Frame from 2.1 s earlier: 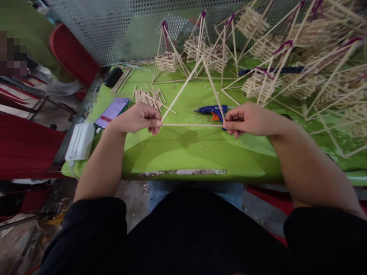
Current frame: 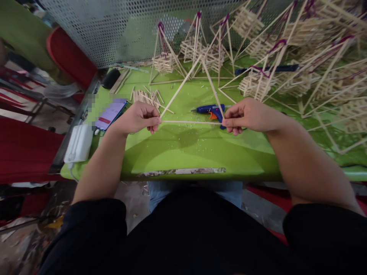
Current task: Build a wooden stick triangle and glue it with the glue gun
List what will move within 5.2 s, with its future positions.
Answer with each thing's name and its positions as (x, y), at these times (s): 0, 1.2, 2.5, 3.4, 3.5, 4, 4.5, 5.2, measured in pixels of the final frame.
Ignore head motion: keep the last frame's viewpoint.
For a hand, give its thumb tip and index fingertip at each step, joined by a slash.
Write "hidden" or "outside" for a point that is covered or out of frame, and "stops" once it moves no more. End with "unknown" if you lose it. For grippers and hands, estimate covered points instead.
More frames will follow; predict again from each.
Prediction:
wooden stick triangle: (195, 100) (196, 99) (195, 98) (195, 90) (195, 90) (196, 90) (195, 96) (196, 80)
left hand: (162, 122)/(156, 125) (163, 122)/(157, 124) (163, 123)/(156, 124) (162, 120)/(154, 123) (162, 119)/(155, 123) (163, 116)/(158, 121) (162, 117)/(157, 120) (159, 113)/(154, 117)
right hand: (218, 127)/(226, 128) (219, 127)/(226, 129) (219, 128)/(226, 129) (220, 125)/(226, 126) (220, 125)/(226, 126) (220, 122)/(227, 123) (217, 123)/(224, 125) (223, 103)/(227, 110)

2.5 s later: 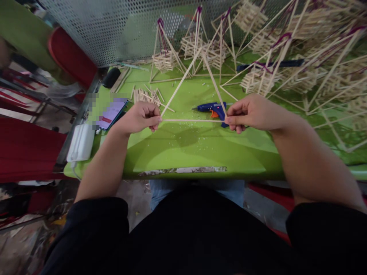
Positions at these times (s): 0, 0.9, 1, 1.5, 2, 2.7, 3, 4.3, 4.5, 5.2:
wooden stick triangle: (196, 96) (195, 88) (196, 88) (197, 88) (196, 94) (197, 77) (198, 72) (195, 70) (199, 65) (198, 63)
left hand: (164, 122)/(156, 123) (162, 118)/(155, 122) (162, 118)/(155, 122) (163, 115)/(158, 119) (162, 115)/(158, 119) (159, 111)/(155, 116) (161, 110)/(156, 115) (163, 108)/(159, 114) stops
right hand: (220, 126)/(227, 127) (221, 123)/(227, 125) (221, 124)/(227, 125) (222, 120)/(228, 122) (218, 121)/(226, 123) (224, 101)/(229, 108) (226, 95)/(230, 103) (231, 88)/(230, 95) (241, 83)/(237, 90) (257, 70)/(247, 85)

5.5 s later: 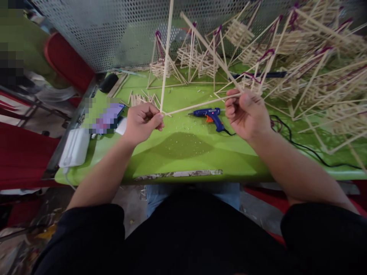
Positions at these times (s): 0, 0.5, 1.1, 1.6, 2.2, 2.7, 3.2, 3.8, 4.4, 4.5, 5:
wooden stick triangle: (194, 70) (204, 84) (201, 91) (201, 92) (200, 81) (199, 78) (199, 77) (202, 77) (204, 77) stops
left hand: (162, 115)/(160, 120) (177, 128)/(171, 131) (172, 121)/(169, 126) (173, 119)/(168, 125) (170, 114)/(170, 122) (168, 115)/(171, 120) (167, 113)/(171, 118) (167, 114)/(167, 118) (169, 122)/(165, 126) (171, 123)/(165, 127) (172, 125)/(167, 129)
right hand: (242, 90)/(231, 96) (226, 103)/(224, 107) (234, 88)/(220, 110) (224, 96)/(224, 107) (227, 98)/(229, 104) (228, 101)/(229, 106) (230, 103)/(230, 106) (230, 105)/(230, 109) (232, 102)/(232, 108) stops

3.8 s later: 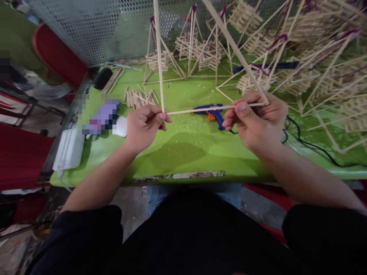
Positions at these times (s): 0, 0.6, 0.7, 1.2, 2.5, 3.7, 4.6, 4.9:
wooden stick triangle: (204, 70) (205, 70) (206, 70) (208, 71) (207, 75) (215, 74) (254, 98) (263, 103)
left hand: (165, 113)/(165, 117) (167, 122)/(163, 126) (169, 123)/(163, 127) (170, 126)/(166, 129) (172, 129)/(165, 132) (173, 126)/(170, 128) (200, 155)/(194, 154) (199, 156)/(195, 154)
right hand: (236, 103)/(235, 107) (238, 99)/(237, 105) (237, 101)/(237, 106) (237, 100)/(238, 105) (236, 101)/(236, 107) (227, 116)/(225, 110) (190, 151)/(195, 151) (192, 150)/(197, 153)

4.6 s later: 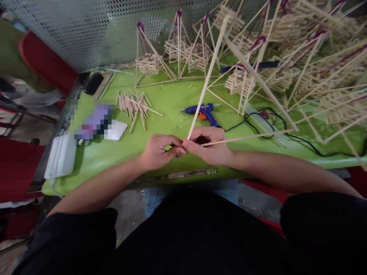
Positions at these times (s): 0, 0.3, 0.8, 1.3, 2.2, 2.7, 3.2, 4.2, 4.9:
wooden stick triangle: (236, 96) (244, 101) (246, 106) (257, 104) (199, 132) (196, 131) (198, 129) (201, 127) (179, 80)
left hand: (191, 153)/(186, 153) (190, 155)/(187, 153) (185, 148)/(188, 152) (184, 143)/(184, 143) (122, 104)/(149, 109) (137, 111)/(146, 121) (142, 130)/(143, 120) (146, 121)/(139, 118) (126, 100)/(120, 103)
right hand: (180, 150)/(186, 150) (183, 149)/(188, 152) (182, 152)/(188, 152) (187, 152)/(191, 150) (189, 181)/(193, 177) (193, 181)/(196, 176) (194, 181)/(198, 176) (194, 178)/(198, 174) (191, 134)/(199, 135)

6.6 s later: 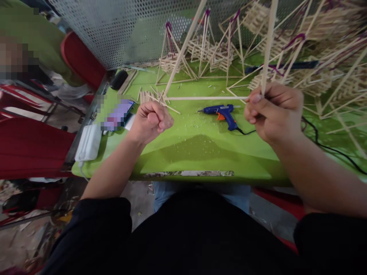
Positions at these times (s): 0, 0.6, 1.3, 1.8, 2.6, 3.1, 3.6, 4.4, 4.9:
wooden stick triangle: (225, 47) (206, 63) (206, 67) (200, 63) (173, 123) (172, 115) (201, 67) (195, 79) (185, 101)
left hand: (158, 114)/(159, 121) (174, 106)/(169, 116) (173, 107)/(175, 115) (176, 109)/(172, 116) (188, 133)/(190, 103) (176, 104)/(172, 113) (104, 115)/(107, 121) (149, 167)/(153, 170) (109, 175)/(135, 182)
right hand: (250, 99)/(250, 101) (236, 99)/(239, 106) (245, 92)/(242, 107) (255, 91)/(244, 100) (218, 120)/(219, 130) (221, 118)/(218, 126) (257, 93)/(244, 105) (242, 93)/(237, 107) (247, 119)/(235, 129)

